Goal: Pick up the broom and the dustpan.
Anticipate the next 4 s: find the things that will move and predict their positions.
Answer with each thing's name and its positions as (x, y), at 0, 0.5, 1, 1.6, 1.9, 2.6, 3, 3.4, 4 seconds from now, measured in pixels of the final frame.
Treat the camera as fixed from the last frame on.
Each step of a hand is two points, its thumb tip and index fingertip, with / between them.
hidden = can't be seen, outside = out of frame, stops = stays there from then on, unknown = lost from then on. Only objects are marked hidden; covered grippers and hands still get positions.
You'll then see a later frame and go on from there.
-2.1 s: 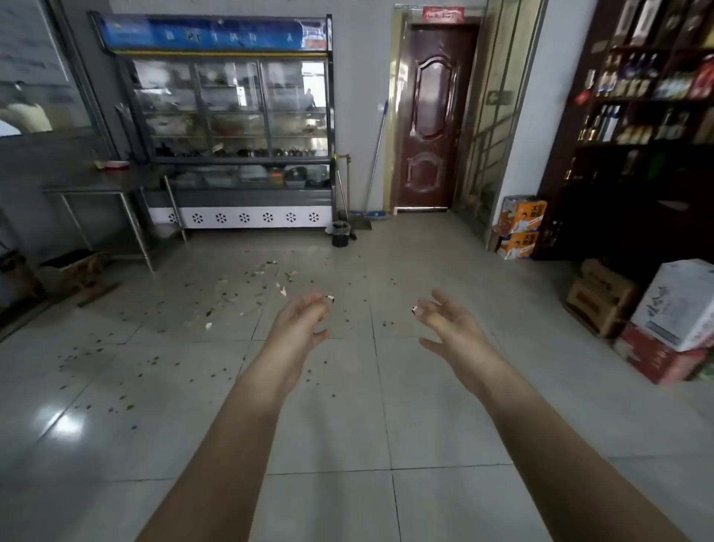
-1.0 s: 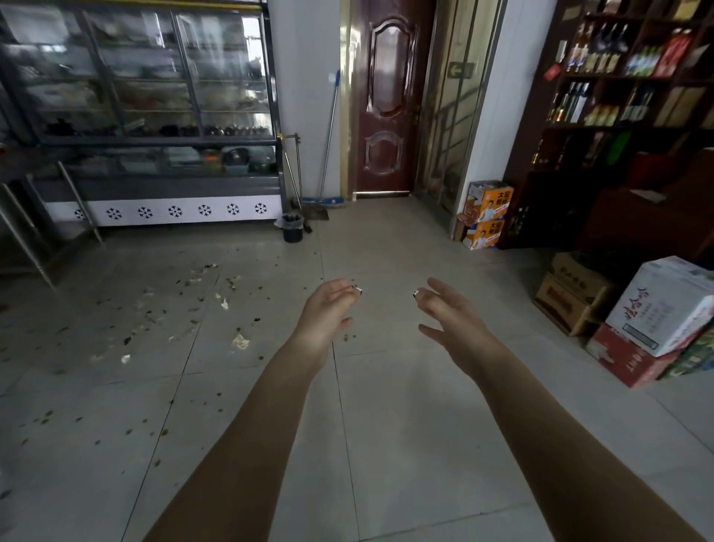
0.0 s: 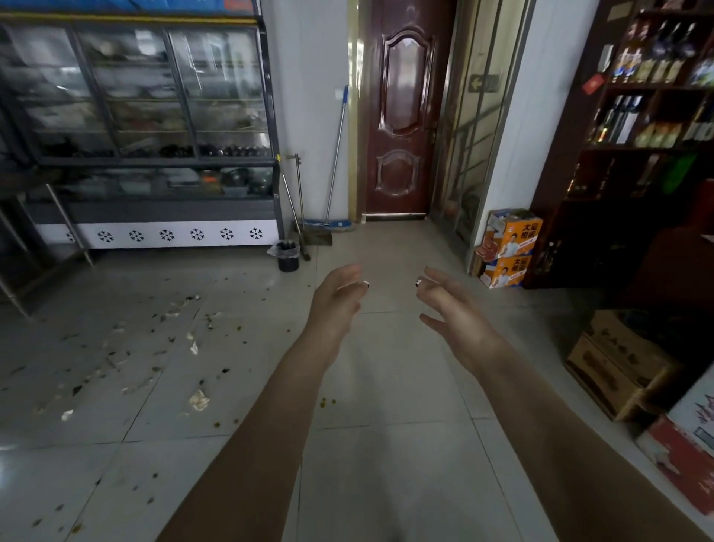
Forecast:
left hand: (362, 283)/(361, 265) (385, 237)/(386, 225) (378, 192)/(377, 185) (382, 172)/(382, 167) (384, 162)/(383, 158) (366, 149)/(366, 145) (362, 147)/(363, 144) (363, 143)/(363, 139) (342, 140)/(342, 138)
right hand: (417, 281)/(420, 266) (427, 233)/(428, 227) (402, 194)/(405, 192) (401, 172)/(403, 170) (401, 162)/(401, 160) (379, 152)/(380, 151) (373, 148)/(374, 147) (370, 142)/(371, 141) (350, 141)/(349, 140)

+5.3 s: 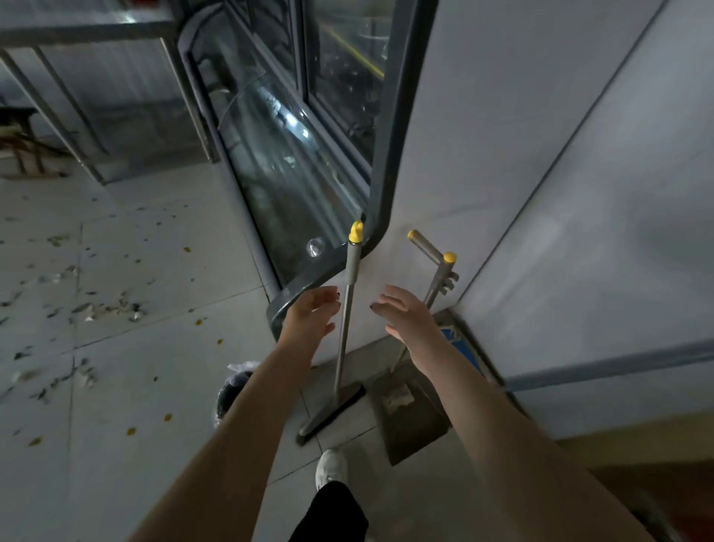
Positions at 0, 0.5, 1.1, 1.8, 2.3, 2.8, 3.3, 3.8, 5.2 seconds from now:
grey broom with yellow loop tip: (345, 330) (345, 330) (345, 330) (349, 334) (347, 345) (361, 325) (396, 343) (442, 375) (450, 376)
left hand: (336, 304)/(338, 292) (339, 269)/(337, 259) (354, 252)/(346, 244) (369, 251)/(360, 243) (361, 273)/(359, 255) (376, 263)/(377, 242) (432, 268)/(437, 252) (463, 275)/(464, 258) (439, 277)/(443, 269)
right hand: (369, 303)/(380, 286) (349, 270)/(363, 264) (358, 266)/(369, 264) (367, 274)/(377, 271) (353, 288)/(367, 263) (360, 271)/(361, 262) (413, 283)/(417, 274) (478, 298)/(480, 298) (459, 273)/(471, 270)

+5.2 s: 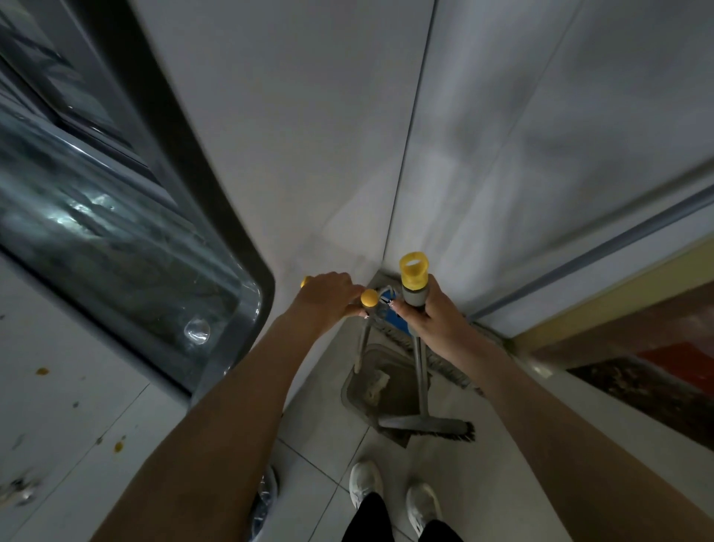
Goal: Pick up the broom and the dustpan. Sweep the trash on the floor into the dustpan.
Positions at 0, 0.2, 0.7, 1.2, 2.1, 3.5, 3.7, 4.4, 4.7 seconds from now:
grey broom with yellow loop tip: (421, 367) (426, 375) (439, 397) (474, 403) outside hidden hidden hidden hidden
long-handled grey dustpan: (379, 389) (382, 399) (388, 409) (362, 424) (360, 493) outside outside outside outside
left hand: (367, 307)/(364, 289) (367, 325)/(364, 310) (379, 370)/(359, 375) (398, 359)/(387, 379) outside unknown
right hand: (390, 302)/(401, 291) (390, 309)/(399, 296) (394, 329)/(401, 314) (425, 332)/(432, 316) (440, 519)/(483, 526) unknown

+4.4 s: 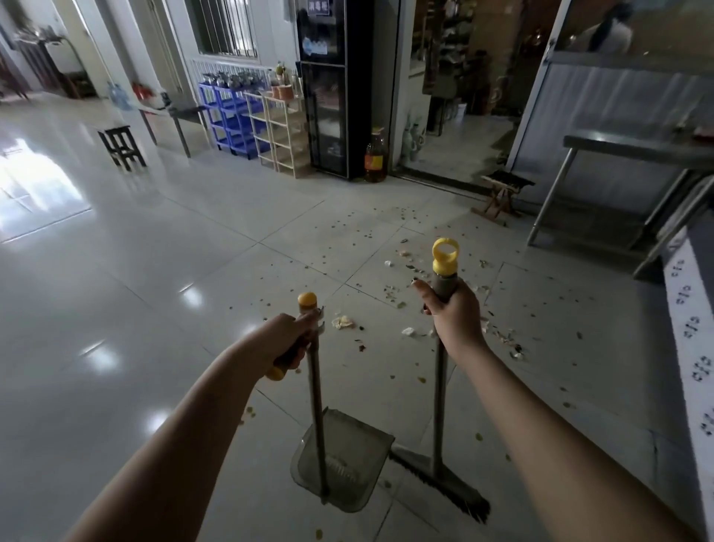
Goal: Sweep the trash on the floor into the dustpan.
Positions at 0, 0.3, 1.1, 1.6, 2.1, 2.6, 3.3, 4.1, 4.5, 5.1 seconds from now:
grey broom with yellow loop tip: (440, 386) (380, 345) (352, 239) (342, 209) (328, 192) (317, 185) (326, 209) (326, 214) (334, 228) (347, 237)
long-handled grey dustpan: (340, 458) (282, 387) (291, 261) (287, 226) (284, 202) (278, 197) (283, 203) (289, 206) (295, 210) (313, 211)
left hand: (317, 314)/(306, 344) (292, 271)/(279, 292) (298, 199)/(289, 208) (299, 180)/(290, 186) (296, 172)/(291, 178) (293, 172)/(288, 179) (303, 182)/(297, 186) (309, 185)/(304, 191) (314, 187)/(312, 192) (311, 185)/(312, 185)
right hand: (412, 283)/(428, 290) (374, 251)/(388, 259) (353, 187)/(361, 193) (343, 171)/(350, 177) (333, 164)/(337, 167) (325, 164)/(334, 167) (338, 203)/(343, 206) (342, 206)/(336, 213) (344, 233)/(346, 235) (365, 250)/(368, 243)

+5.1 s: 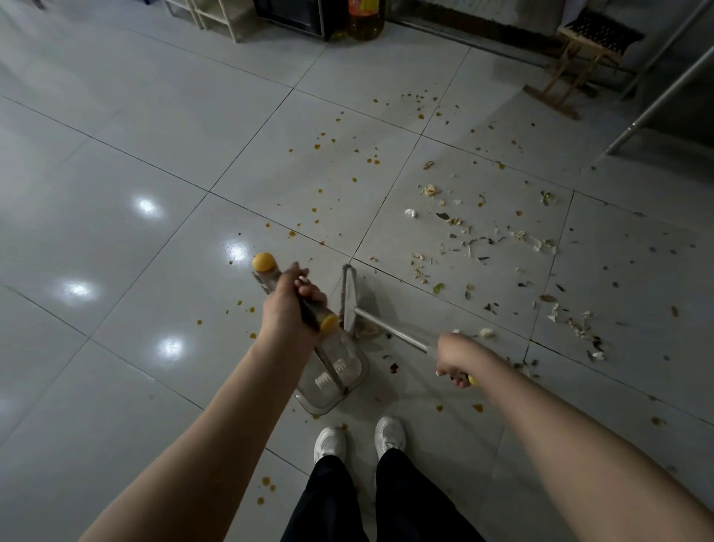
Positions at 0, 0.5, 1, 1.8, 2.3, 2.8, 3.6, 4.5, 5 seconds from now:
grey broom with yellow loop tip: (396, 333) (397, 327) (381, 321) (427, 330) (512, 340) (514, 363) (537, 293) (449, 218) (445, 201)
long-handled grey dustpan: (329, 372) (320, 337) (269, 266) (324, 249) (435, 294) (455, 289) (452, 266) (389, 191) (390, 168)
crumpled beige paper scrap: (366, 327) (366, 327) hidden hidden (435, 328) (447, 322) stops
left hand: (304, 263)/(307, 273) (284, 242)/(291, 256) (304, 218)/(309, 234) (364, 218)/(363, 233) (431, 241)/(430, 256) (452, 244)/(448, 259) (450, 209)/(438, 224) (389, 188)/(372, 191) (370, 187)/(363, 176)
right hand: (441, 368)/(451, 370) (434, 358)/(450, 361) (424, 350)/(428, 350) (461, 343)/(479, 351) (553, 346)/(580, 362) (553, 370)/(572, 377) (578, 302)/(597, 312) (480, 241)/(495, 245) (491, 222)/(493, 216)

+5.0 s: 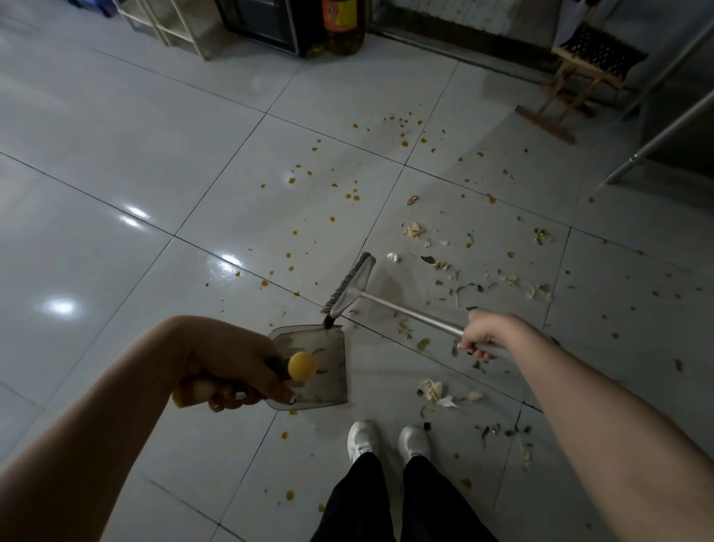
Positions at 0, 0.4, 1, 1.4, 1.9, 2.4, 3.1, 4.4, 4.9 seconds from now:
grey broom with yellow loop tip: (413, 314) (407, 312) (393, 336) (456, 343) (412, 333) (482, 374) (466, 370) (466, 220) (444, 180)
long-handled grey dustpan: (315, 367) (350, 380) (383, 351) (405, 372) (402, 384) (381, 404) (403, 374) (393, 160) (402, 108)
left hand: (287, 397)/(270, 399) (314, 383)/(296, 382) (371, 367)/(355, 365) (377, 371)/(356, 379) (375, 380)/(348, 386) (374, 369)/(332, 374) (415, 311)/(382, 330) (418, 95)/(393, 113) (426, 61)/(402, 73)
right hand: (467, 347)/(470, 340) (440, 341)/(454, 348) (422, 367)/(431, 378) (487, 371)/(500, 388) (441, 363)/(452, 377) (516, 408)/(525, 427) (498, 398)/(508, 416) (495, 238)/(505, 253) (464, 196)/(472, 204)

